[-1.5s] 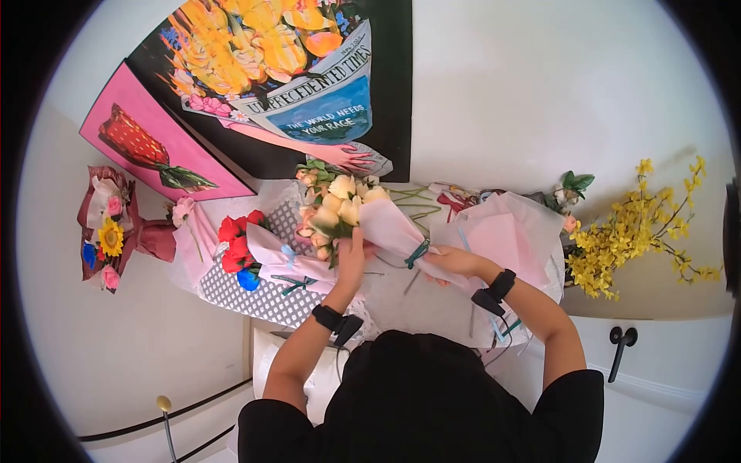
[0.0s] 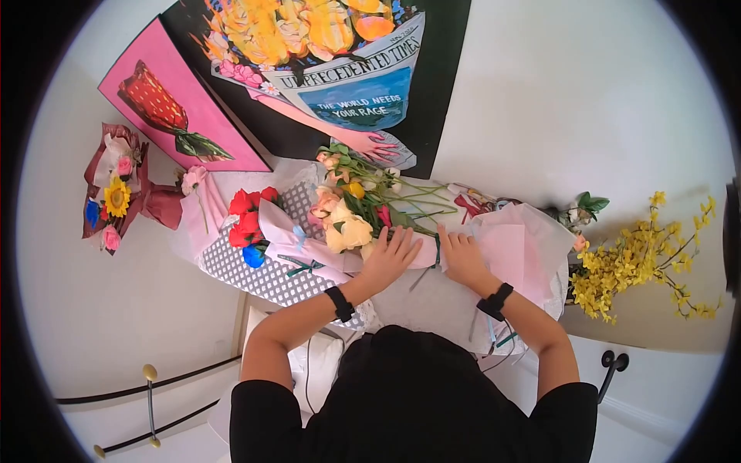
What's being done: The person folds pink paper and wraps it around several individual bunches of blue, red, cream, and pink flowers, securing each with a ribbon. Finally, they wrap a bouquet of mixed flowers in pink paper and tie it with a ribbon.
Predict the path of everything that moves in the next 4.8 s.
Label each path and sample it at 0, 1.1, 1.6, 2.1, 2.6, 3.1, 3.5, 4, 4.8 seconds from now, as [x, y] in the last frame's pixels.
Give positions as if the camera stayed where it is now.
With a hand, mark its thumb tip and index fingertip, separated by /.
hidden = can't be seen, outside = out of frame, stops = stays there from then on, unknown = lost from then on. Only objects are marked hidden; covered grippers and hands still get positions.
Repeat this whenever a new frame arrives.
cream rose bouquet wrapped in pink paper: [384, 243] [373, 235] [365, 224] [396, 193] [324, 207] [243, 226] [238, 208] [266, 207] [246, 190]
large pink rose: hidden hidden hidden hidden hidden hidden hidden [358, 231] [318, 206]
left hand: [404, 256]/[417, 238] [361, 273]/[360, 258] [340, 231]/[334, 208] [377, 219]/[380, 183] [312, 144]/[340, 150] [250, 188]/[262, 188] [246, 180]/[255, 176] [305, 215]/[303, 211] [304, 199]/[305, 183]
right hand: [451, 258]/[444, 226] [429, 258]/[433, 235] [434, 255]/[428, 233] [446, 240]/[451, 214] [427, 226]/[430, 192] [338, 244]/[346, 216] [349, 256]/[346, 253] [347, 258]/[350, 257] [358, 218]/[357, 196]

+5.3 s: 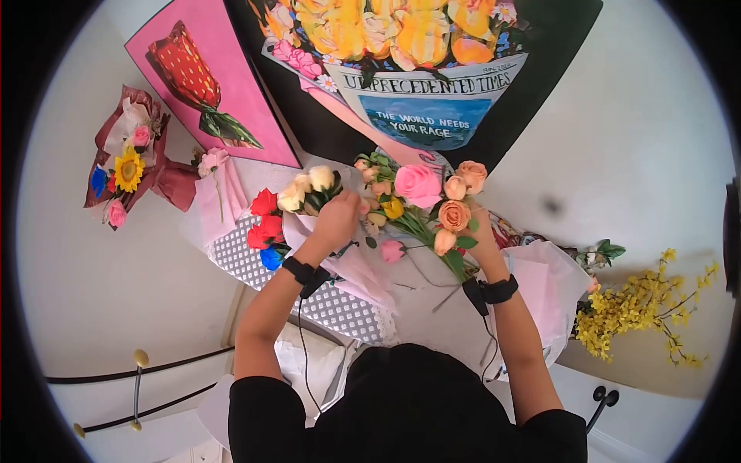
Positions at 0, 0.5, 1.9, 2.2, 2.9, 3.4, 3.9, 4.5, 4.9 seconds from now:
bunch of peach roses: [459, 212] [490, 200] [503, 191] [499, 190] [486, 181] [506, 187] [551, 184] [555, 222] [573, 228]
large pink rose: [418, 185] [383, 188] [376, 234] stops
left hand: [356, 214]/[358, 199] [386, 193]/[383, 178] [383, 192]/[371, 164] [377, 192]/[376, 172] [421, 174]/[427, 155] [367, 231]/[371, 200] [387, 237]/[391, 219] [499, 205]/[507, 160] [525, 163]/[526, 146]
right hand: [444, 220]/[448, 203] [475, 211]/[471, 195] [475, 216]/[476, 190] [479, 247]/[482, 217] [473, 205]/[477, 188] [492, 209]/[490, 202] [515, 245]/[516, 229] [512, 224]/[522, 194] [534, 242]/[552, 205]

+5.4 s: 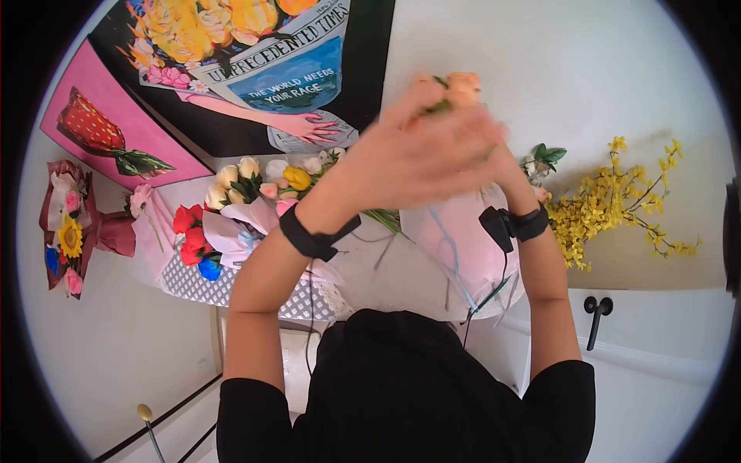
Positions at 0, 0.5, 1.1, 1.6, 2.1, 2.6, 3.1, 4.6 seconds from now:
bunch of peach roses: [455, 110] [380, 139] [404, 131] [381, 139] [417, 118] [428, 105] [405, 106] [398, 110]
light blue ribbon: [448, 244] [448, 244] [455, 253] [421, 194] [349, 185] [360, 173] stops
pink wrapping paper sheet: [463, 237] [463, 237] [463, 237] [463, 237] [463, 237] [471, 226] [402, 190] [413, 224]
left hand: [466, 161]/[506, 126] [394, 141]/[419, 114] [444, 241]/[440, 232] [408, 171]/[409, 171] [310, 173]/[308, 165] [417, 231]/[427, 224] [351, 215]/[367, 199] [359, 184]/[343, 182]
right hand: [438, 151]/[431, 111] [411, 166]/[398, 149] [436, 160]/[439, 167] [419, 181]/[414, 184] [452, 152]/[445, 156] [465, 146]/[468, 156] [447, 143]/[447, 152] [437, 146]/[445, 158]

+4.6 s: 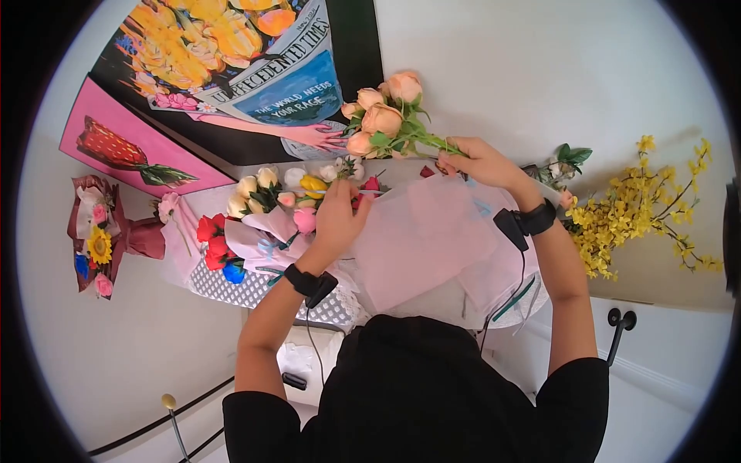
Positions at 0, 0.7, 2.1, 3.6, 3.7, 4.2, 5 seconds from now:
bunch of peach roses: [396, 122] [396, 121] [363, 198] [354, 192] stops
pink wrapping paper sheet: [417, 240] [413, 236] [426, 218] [430, 190] [431, 189] [438, 193] [450, 192]
left hand: [368, 195]/[353, 193] [375, 243]/[369, 230] [372, 224]/[371, 216] [402, 211]/[396, 210] [401, 203]/[393, 204] [396, 193]/[391, 195] [423, 220]/[434, 192]
right hand: [443, 155]/[452, 168] [448, 156]/[450, 165] [414, 218]/[409, 209] [468, 207]/[458, 214] [479, 210]/[467, 216] [473, 210]/[473, 208] [474, 200]/[476, 180]

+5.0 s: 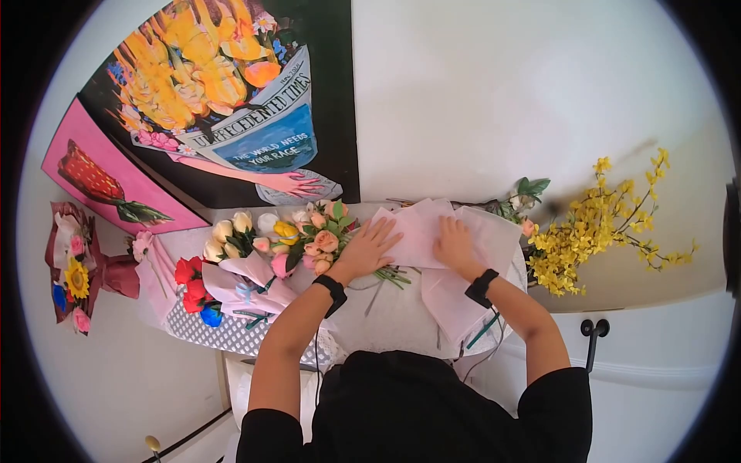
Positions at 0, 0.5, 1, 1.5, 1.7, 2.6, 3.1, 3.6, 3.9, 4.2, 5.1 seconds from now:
bunch of peach roses: [329, 236] [329, 236] [329, 236] [329, 236] [329, 236] [329, 236] [312, 224] [315, 233] stops
pink wrapping paper sheet: [419, 235] [421, 237] [415, 241] [409, 254] [408, 255] [410, 258] [386, 248] [384, 242] stops
left hand: [393, 260]/[402, 234] [391, 262]/[400, 236] [388, 258]/[394, 232] [383, 247]/[395, 227] [381, 260]/[397, 239] [386, 252]/[395, 243] [382, 238]/[380, 238] [378, 250]/[389, 227] [375, 255]/[385, 224] [385, 259]/[397, 230] [380, 253]/[386, 219]
right hand: [440, 238]/[441, 220] [444, 221]/[440, 213] [437, 249]/[425, 227] [427, 283]/[401, 271] [426, 290]/[400, 279] [443, 272]/[425, 250] [433, 260]/[423, 243] [422, 256]/[420, 242] [420, 267]/[410, 248] [417, 264]/[408, 243] [420, 248]/[414, 233]

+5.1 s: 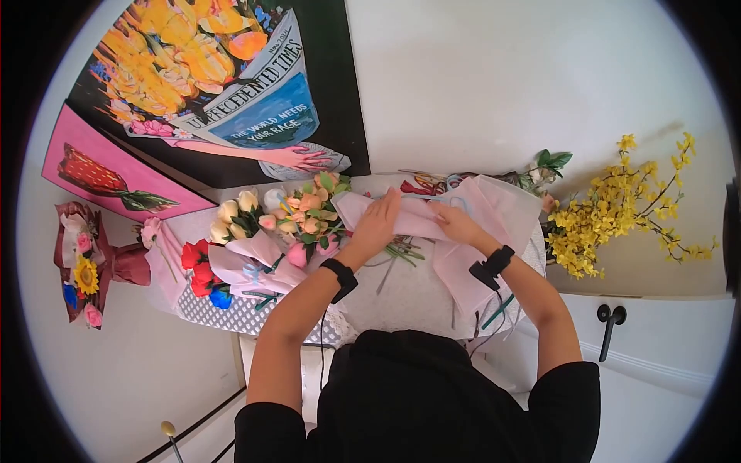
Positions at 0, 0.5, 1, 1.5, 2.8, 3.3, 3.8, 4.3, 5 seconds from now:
bunch of peach roses: [321, 207] [320, 206] [315, 205] [306, 206] [343, 187] [322, 212] [307, 209] [279, 204] [303, 158]
pink wrapping paper sheet: [396, 215] [396, 215] [401, 216] [404, 213] [401, 215] [393, 219] [385, 235] [369, 230] [372, 227]
light blue ribbon: [454, 205] [454, 205] [454, 205] [454, 205] [454, 205] [454, 205] [454, 205] [445, 226] hidden
left hand: [391, 228]/[397, 192] [400, 226]/[416, 209] [399, 221]/[418, 207] [397, 214]/[408, 210] [406, 225]/[403, 211] [405, 225]/[403, 204] [367, 221]/[367, 214] [352, 215]/[347, 201] [370, 212]/[377, 200]
right hand: [434, 223]/[427, 206] [435, 243]/[418, 223] [450, 235]/[442, 211] [462, 232]/[457, 212] [421, 240]/[413, 233] [414, 246]/[414, 219] [432, 239]/[426, 216] [455, 227]/[452, 219] [402, 235]/[397, 236]

